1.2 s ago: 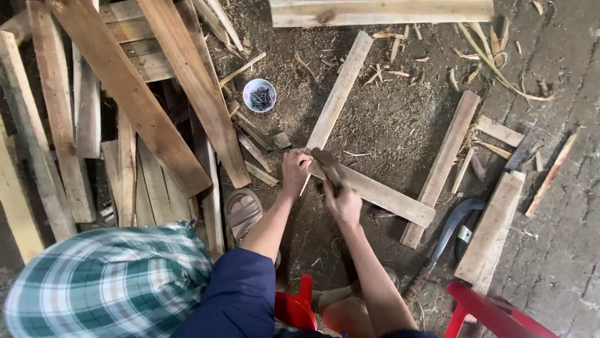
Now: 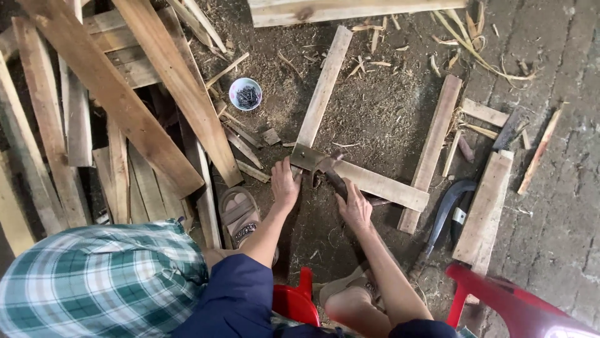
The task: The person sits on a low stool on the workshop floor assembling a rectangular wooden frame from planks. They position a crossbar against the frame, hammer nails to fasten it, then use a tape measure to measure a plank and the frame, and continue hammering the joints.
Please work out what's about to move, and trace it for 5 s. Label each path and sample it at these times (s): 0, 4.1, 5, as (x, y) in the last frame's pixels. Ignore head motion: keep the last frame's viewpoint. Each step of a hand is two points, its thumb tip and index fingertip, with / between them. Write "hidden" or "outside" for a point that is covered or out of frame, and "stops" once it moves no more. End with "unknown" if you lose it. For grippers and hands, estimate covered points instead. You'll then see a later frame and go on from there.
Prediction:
claw hammer with wooden handle: (341, 188) (357, 235) (357, 235)
yellow soft tape measure: hidden (489, 130) (469, 165)
left hand: (303, 175)/(290, 159) outside (491, 251)/(486, 263)
right hand: (337, 196)/(343, 179) (599, 210)/(584, 154) (491, 163)/(502, 177)

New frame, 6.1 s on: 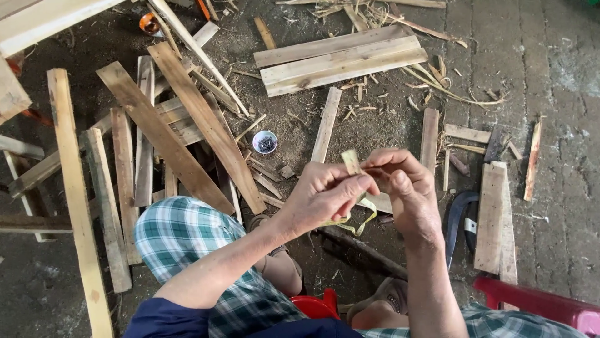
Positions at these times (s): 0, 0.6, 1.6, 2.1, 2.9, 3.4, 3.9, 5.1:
yellow soft tape measure: (354, 188) (333, 192) (300, 242) (304, 245) (304, 247) (303, 250) (303, 252) (300, 248)
left hand: (370, 180)/(363, 207) (325, 196)/(335, 197) (308, 218)/(305, 217) (300, 225)/(301, 225) (299, 227)/(301, 226) (299, 224)/(297, 223) (299, 222)/(298, 223) (303, 216)/(301, 215)
right hand: (390, 173)/(372, 164) (350, 147)/(350, 152) (304, 196)/(308, 196) (308, 204)/(316, 203) (306, 201)/(315, 203) (306, 202)/(316, 203) (306, 202)/(316, 204) (322, 199)/(324, 203)

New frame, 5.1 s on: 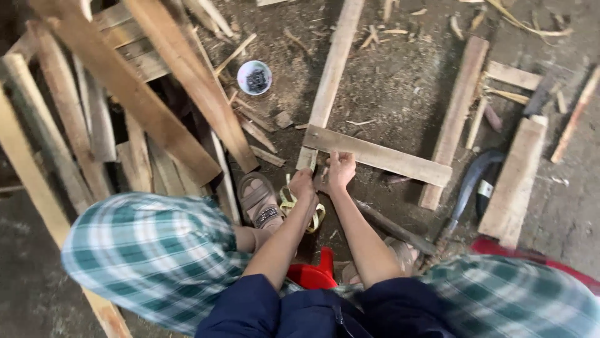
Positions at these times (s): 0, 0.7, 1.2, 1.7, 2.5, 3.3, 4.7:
yellow soft tape measure: (307, 205) (464, 205) (471, 208) (453, 181) (352, 192) stops
left hand: (312, 170)/(310, 168) (474, 243)/(472, 240) (460, 236)/(456, 238) (448, 198)/(441, 208) (392, 193)/(391, 186) (380, 202)/(382, 195) (377, 202)/(379, 195)
right hand: (336, 151)/(339, 155) (459, 162)/(454, 160) (476, 199)/(467, 190) (451, 202)/(444, 186) (438, 214)/(439, 212) (430, 209)/(431, 209) (433, 210)/(437, 209)

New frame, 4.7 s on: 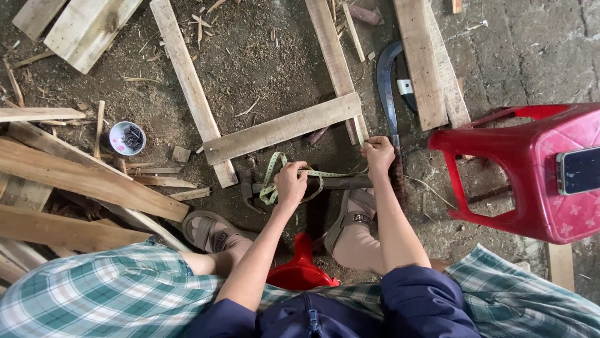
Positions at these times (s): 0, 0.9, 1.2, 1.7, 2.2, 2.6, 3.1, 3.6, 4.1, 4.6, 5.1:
yellow soft tape measure: (279, 178) (271, 181) (272, 176) (272, 176) (272, 177) (270, 179) (269, 179) (270, 179) (270, 179) (275, 174) (284, 209)
wooden crossbar plank: (282, 129) (282, 129) (279, 126) (278, 127) (276, 128) (275, 128) (275, 129) (275, 128) (275, 130) (275, 130) (296, 139)
left hand: (306, 172)/(306, 164) (301, 147)/(302, 137) (337, 119)/(338, 109) (344, 123)/(337, 108) (344, 123)/(337, 108) (346, 122)/(336, 109) (346, 123)/(337, 109) (346, 124)/(336, 109) (346, 124)/(336, 111) (342, 113)/(331, 106) (248, 140)/(251, 122)
right hand: (366, 145)/(370, 141) (366, 145)/(369, 139) (363, 145)/(365, 139) (359, 145)/(365, 139) (358, 143)/(365, 139) (358, 144)/(361, 143) (353, 145)/(355, 144) (353, 146)/(355, 144) (353, 146)/(356, 144) (361, 138)/(362, 136) (297, 141)/(298, 137)

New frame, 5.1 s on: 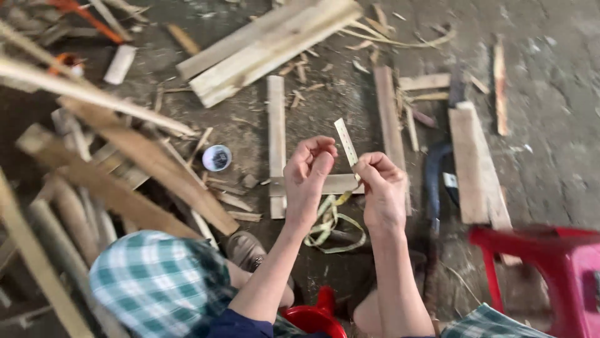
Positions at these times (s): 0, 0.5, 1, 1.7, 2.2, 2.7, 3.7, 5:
yellow soft tape measure: (336, 214) (285, 222) (287, 220) (300, 201) (235, 250) (243, 242) (218, 235) (209, 237)
left hand: (333, 151)/(334, 143) (249, 164)/(253, 160) (276, 173)/(297, 155) (148, 260)/(152, 260) outside outside (259, 198)/(261, 193) (259, 199)/(266, 201)
right hand: (357, 166)/(359, 163) (288, 181)/(293, 180) (296, 164)/(301, 164) (451, 140)/(449, 138) (297, 175)/(294, 172) (306, 171)/(307, 173) (277, 163)/(281, 168) (275, 207)/(279, 206)

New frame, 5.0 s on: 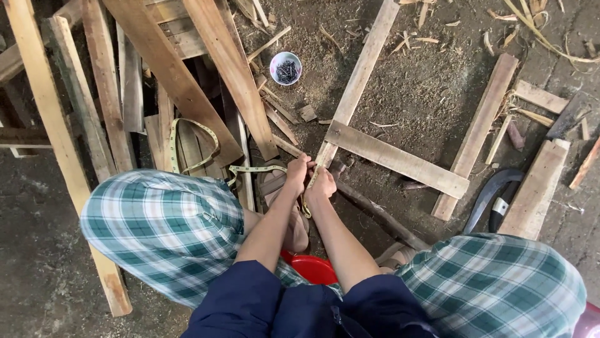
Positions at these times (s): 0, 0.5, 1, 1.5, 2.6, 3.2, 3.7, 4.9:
yellow soft tape measure: (239, 170) (238, 171) (240, 172) (241, 175) (241, 175) (241, 174) (289, 180) (379, 225)
left hand: (306, 155)/(310, 159) (303, 154)/(308, 158) (314, 157)/(312, 154) (312, 162)/(310, 169) (317, 168)/(311, 172) (318, 166)/(311, 171) (352, 146)/(346, 139) (417, 185)/(444, 171)
right hand: (320, 171)/(323, 171) (319, 171)/(321, 170) (320, 171)/(323, 169) (320, 173)/(322, 172) (321, 173)/(325, 171) (323, 173)/(326, 173) (407, 184)/(408, 184) (450, 217)/(450, 216)

